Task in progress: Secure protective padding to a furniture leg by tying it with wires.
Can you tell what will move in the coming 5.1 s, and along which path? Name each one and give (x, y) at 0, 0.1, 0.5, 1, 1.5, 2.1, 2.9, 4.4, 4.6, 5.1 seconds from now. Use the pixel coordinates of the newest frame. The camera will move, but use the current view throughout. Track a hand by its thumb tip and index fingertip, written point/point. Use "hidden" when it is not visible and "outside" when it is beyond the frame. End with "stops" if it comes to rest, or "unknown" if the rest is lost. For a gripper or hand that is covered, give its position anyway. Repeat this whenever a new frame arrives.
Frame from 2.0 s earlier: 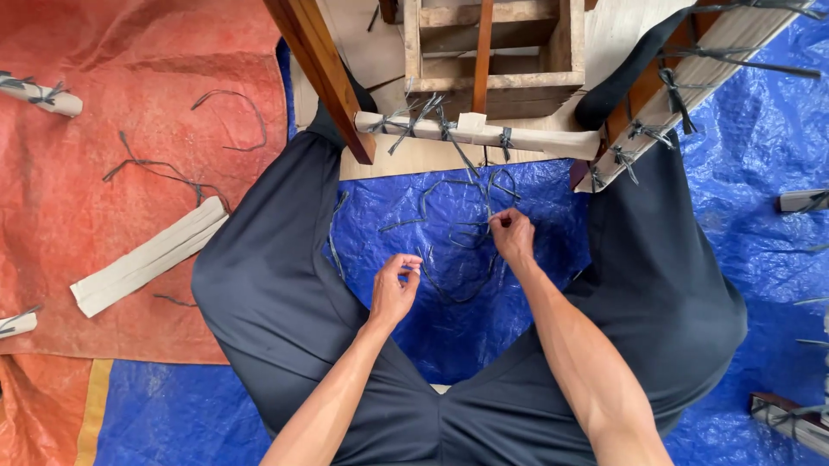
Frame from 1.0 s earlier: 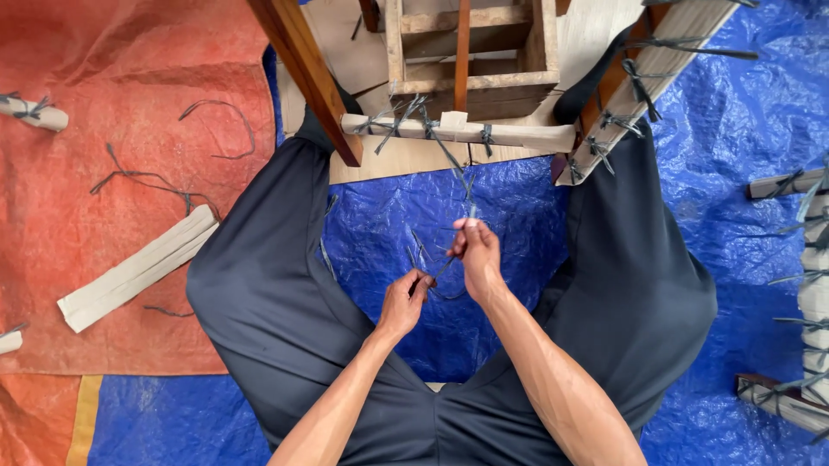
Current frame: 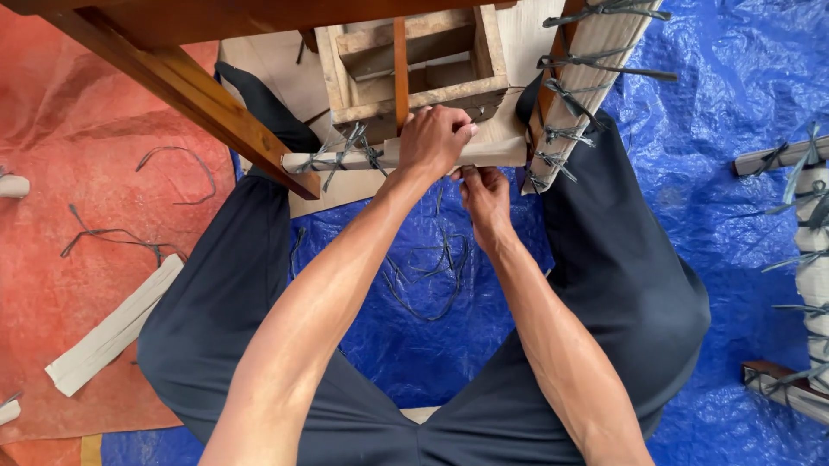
dark grey wire tie: (468, 145) (466, 138) (480, 147) (478, 147) (477, 153) (481, 148) (473, 147) (486, 153) stops
left hand: (475, 126)/(467, 139) (477, 127)/(470, 129) (471, 163)/(471, 161) (481, 128)/(468, 129) (490, 120)/(472, 130) (473, 157)/(472, 163) (474, 130)/(460, 112) (466, 181)/(469, 191) (461, 178)/(460, 186) (464, 188)/(463, 195)
right hand: (465, 164)/(459, 169) (467, 172)/(457, 175) (497, 118)/(482, 125) (525, 172)/(513, 175) (473, 181)/(467, 189) (505, 166)/(489, 176) (484, 159)/(479, 148) (507, 125)/(509, 120) (497, 143)/(503, 143) (485, 147)/(495, 144)

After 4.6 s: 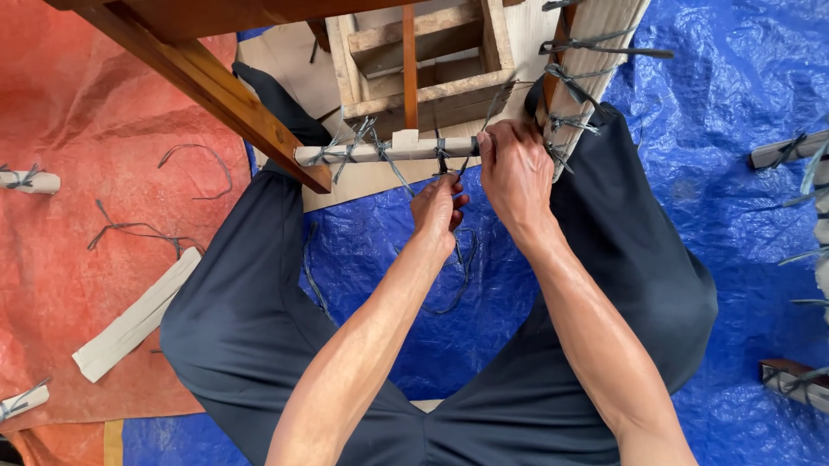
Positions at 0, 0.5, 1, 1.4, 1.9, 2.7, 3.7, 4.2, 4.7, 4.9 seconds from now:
dark grey wire tie: (474, 146) (473, 149) (473, 148) (473, 138) (471, 140) (475, 147) (483, 143) (483, 150) (488, 172) (488, 172)
dark grey wire tie: (442, 313) (442, 313) (442, 313) (442, 313) (442, 313) (442, 313) (442, 313) (442, 313) (442, 313) (433, 331)
left hand: (454, 172)/(454, 180) (458, 182)/(457, 189) (457, 182)/(454, 193) (471, 124)/(460, 133) (465, 147)/(459, 152) (472, 146)/(471, 121) (481, 144)/(476, 138) (468, 132)/(462, 131) (369, 296)/(368, 283) (375, 293)/(368, 282)
right hand: (483, 135)/(489, 135) (472, 140)/(482, 137) (481, 128)/(489, 131) (484, 144)/(480, 135) (479, 135)/(478, 139) (483, 149)/(486, 140) (485, 146)/(493, 137) (490, 181)/(496, 176) (470, 250)/(473, 248) (466, 267)/(480, 264)

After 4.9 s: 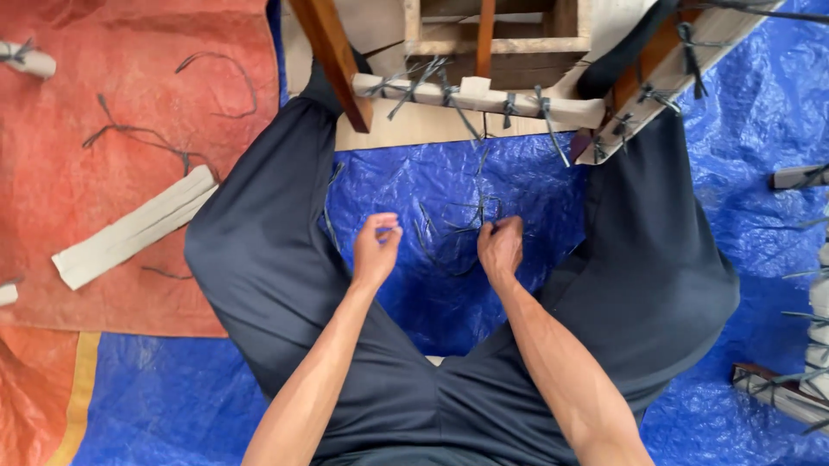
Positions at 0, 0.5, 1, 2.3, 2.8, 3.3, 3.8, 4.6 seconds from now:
dark grey wire tie: (455, 273) (426, 247) (395, 260) (609, 108) (637, 86) (600, 102) (600, 104) (630, 90)
left hand: (399, 229)/(393, 218) (423, 231)/(416, 235) (380, 212)/(397, 226) (598, 104)/(583, 108) (585, 105)/(592, 106) (594, 87)/(582, 84) (600, 80)/(585, 78) (599, 99)/(605, 94)
right hand: (489, 222)/(502, 222) (436, 255)/(446, 256) (419, 268)/(418, 273) (581, 134)/(569, 139) (640, 78)/(627, 87) (592, 147)/(580, 142) (570, 130)/(552, 136) (607, 114)/(611, 105)

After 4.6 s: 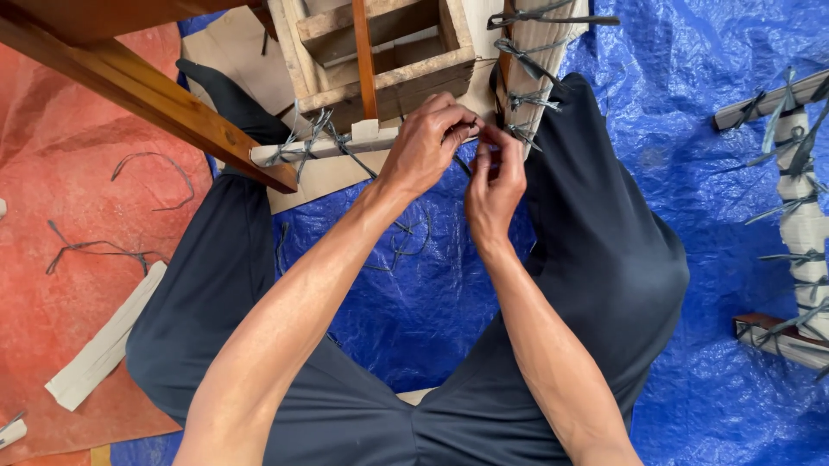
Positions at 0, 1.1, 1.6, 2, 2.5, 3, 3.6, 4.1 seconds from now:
left hand: (474, 128)/(478, 122) (466, 127)/(479, 125) (469, 142)/(463, 139) (467, 132)/(465, 135) (485, 124)/(472, 132) (457, 95)/(441, 109) (480, 128)/(471, 124) (465, 129)/(472, 110)
right hand: (484, 142)/(486, 132) (486, 129)/(480, 136) (484, 129)/(478, 138) (476, 149)/(481, 143) (480, 138)/(487, 139) (486, 150)/(487, 155) (470, 135)/(478, 131) (474, 130)/(476, 128)

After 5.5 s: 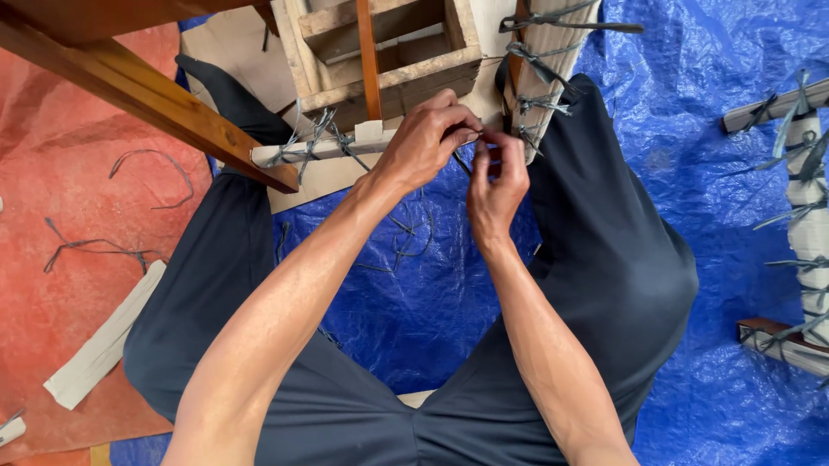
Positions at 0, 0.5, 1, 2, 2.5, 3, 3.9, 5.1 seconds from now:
dark grey wire tie: (481, 131) (471, 126) (486, 123) (480, 137) (485, 136) (489, 135) (465, 113) (465, 113)
dark grey wire tie: hidden hidden hidden hidden hidden hidden (446, 238) (408, 267)
left hand: (477, 133)/(477, 127) (456, 125)/(449, 120) (485, 128)/(479, 113) (471, 138)/(465, 133) (478, 132)/(484, 129) (478, 137)/(478, 125) (326, 260)/(319, 251) (394, 249)/(400, 242)
right hand: (481, 141)/(487, 135) (483, 129)/(482, 130) (477, 138)/(478, 128) (480, 136)/(489, 137) (484, 138)/(494, 144) (490, 146)/(498, 151) (447, 244)/(451, 246) (421, 272)/(420, 263)

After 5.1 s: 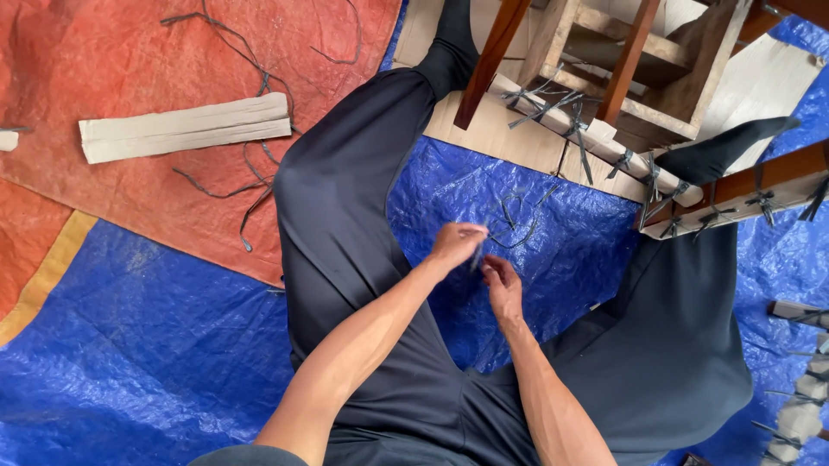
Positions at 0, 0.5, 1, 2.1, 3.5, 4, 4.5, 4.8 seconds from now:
dark grey wire tie: (478, 254) (515, 251) (506, 250) (484, 254) (499, 234) (705, 140) (713, 74) (615, 35)
folded cardboard padding strip: (185, 128) (185, 128) (185, 128) (185, 128) (188, 60) (283, 98) (561, 208) (501, 43)
left hand: (482, 233)/(484, 230) (480, 240)/(479, 236) (488, 246)/(488, 240) (252, 117)/(248, 81) (215, 13)/(186, 7) unknown
right hand: (488, 265)/(486, 257) (515, 267)/(503, 272) (505, 264)/(494, 277) (485, 275)/(480, 287) (508, 253)/(497, 267) (720, 202)/(688, 221) (732, 128)/(701, 128) (624, 61)/(625, 53)

